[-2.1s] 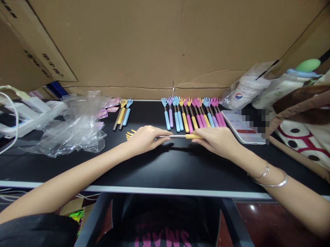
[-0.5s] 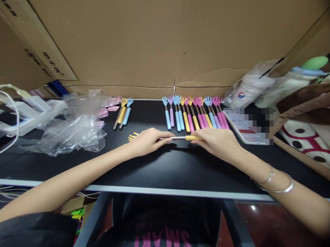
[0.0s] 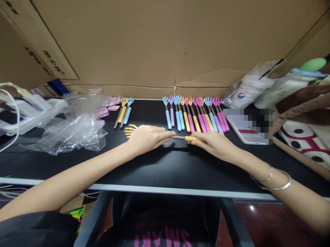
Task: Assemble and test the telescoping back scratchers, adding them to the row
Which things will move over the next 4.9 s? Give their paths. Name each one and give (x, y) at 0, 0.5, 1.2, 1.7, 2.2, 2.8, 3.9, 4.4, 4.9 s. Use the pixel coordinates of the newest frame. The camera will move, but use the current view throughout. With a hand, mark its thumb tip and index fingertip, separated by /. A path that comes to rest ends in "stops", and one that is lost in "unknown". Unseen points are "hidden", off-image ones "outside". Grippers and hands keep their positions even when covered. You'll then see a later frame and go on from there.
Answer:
yellow telescoping back scratcher: (178, 137) (179, 138) (179, 137) (179, 139) (179, 138) (179, 138) (181, 131) (182, 133) (181, 135)
left hand: (171, 139)/(173, 134) (172, 139)/(174, 136) (172, 139)/(175, 136) (172, 140)/(174, 135) (172, 140)/(175, 136) (173, 140)/(176, 138) (162, 132)/(164, 129) (163, 134)/(166, 130) (165, 136)/(167, 132)
right hand: (190, 141)/(190, 142) (191, 141)/(193, 138) (191, 142)/(193, 137) (189, 142)/(193, 145) (190, 143)/(194, 141) (191, 141)/(194, 137) (196, 135)/(196, 133) (195, 136)/(195, 136) (194, 139)/(197, 135)

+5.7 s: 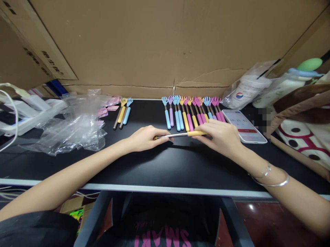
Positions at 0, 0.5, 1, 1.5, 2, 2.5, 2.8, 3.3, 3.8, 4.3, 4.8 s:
left hand: (170, 139)/(171, 141) (171, 140)/(172, 142) (170, 140)/(172, 142) (161, 134)/(162, 136) (159, 130)/(161, 129) (160, 130)/(163, 128) (160, 131)/(162, 128) (162, 132)/(163, 131) (164, 137)/(164, 141) (163, 135)/(166, 134) (164, 135)/(165, 132)
right hand: (194, 136)/(196, 132) (193, 136)/(198, 133) (194, 137)/(197, 133) (197, 133)/(198, 130) (197, 133)/(193, 130) (195, 134)/(192, 135) (194, 136)/(193, 140) (194, 135)/(193, 133) (194, 137)/(196, 134) (195, 136)/(194, 136) (194, 138)/(194, 141)

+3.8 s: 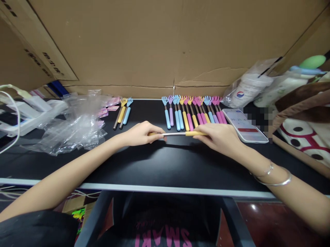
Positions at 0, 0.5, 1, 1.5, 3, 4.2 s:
left hand: (163, 137)/(164, 140) (163, 135)/(165, 134) (164, 135)/(165, 132) (164, 137)/(166, 135) (165, 138)/(166, 133) (168, 139)/(170, 137)
right hand: (194, 136)/(196, 133) (194, 136)/(193, 136) (194, 138)/(194, 141) (193, 137)/(192, 133) (190, 141)/(191, 143) (192, 140)/(196, 135)

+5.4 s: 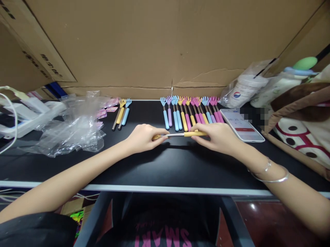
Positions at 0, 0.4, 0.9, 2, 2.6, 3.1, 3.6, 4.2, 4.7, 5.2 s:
left hand: (167, 137)/(168, 136) (161, 133)/(162, 133) (160, 132)/(161, 131) (163, 136)/(164, 136) (165, 136)/(165, 137) (164, 133)/(164, 131) (163, 133)/(163, 129) (166, 137)/(164, 132) (166, 137)/(165, 134) (165, 138)/(167, 136)
right hand: (194, 137)/(193, 133) (196, 134)/(195, 133) (192, 135)/(189, 137) (194, 137)/(193, 137) (195, 136)/(195, 134) (194, 134)/(192, 134) (193, 136)/(190, 138) (192, 138)/(193, 145) (191, 139)/(190, 139) (191, 139)/(191, 137)

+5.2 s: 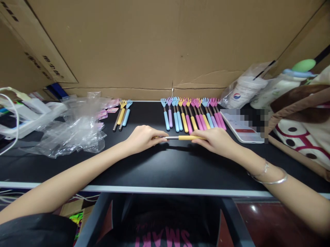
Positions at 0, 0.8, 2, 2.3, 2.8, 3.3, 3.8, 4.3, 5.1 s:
left hand: (166, 139)/(167, 137) (165, 141)/(168, 137) (164, 142)/(165, 139) (164, 142)/(165, 140) (163, 143)/(165, 140) (158, 144)/(161, 140) (152, 147)/(156, 139) stops
right hand: (192, 140)/(192, 138) (193, 142)/(192, 136) (195, 141)/(193, 140) (195, 143)/(194, 143) stops

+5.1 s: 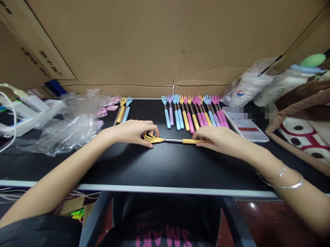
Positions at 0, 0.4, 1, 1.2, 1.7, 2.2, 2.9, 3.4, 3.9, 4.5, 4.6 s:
yellow telescoping back scratcher: (180, 141) (180, 141) (180, 141) (180, 141) (179, 141) (180, 140) (181, 139) (183, 137) (184, 140) (185, 137) (185, 134)
left hand: (153, 146)/(156, 138) (153, 146)/(156, 138) (153, 146)/(156, 137) (154, 146)/(157, 138) (154, 143)/(156, 137) (155, 141)/(157, 136) (156, 137)/(158, 133) (157, 134)/(159, 129) (161, 138)/(162, 134) (162, 138)/(164, 133) (162, 136)/(164, 131)
right hand: (198, 144)/(197, 141) (198, 143)/(197, 142) (198, 144)/(196, 141) (198, 144)/(196, 141) (198, 144)/(197, 143) (198, 144)/(197, 142) (198, 143)/(195, 142) (196, 144)/(194, 140) (193, 144)/(192, 143) (195, 140)/(192, 138) (197, 135)/(193, 133)

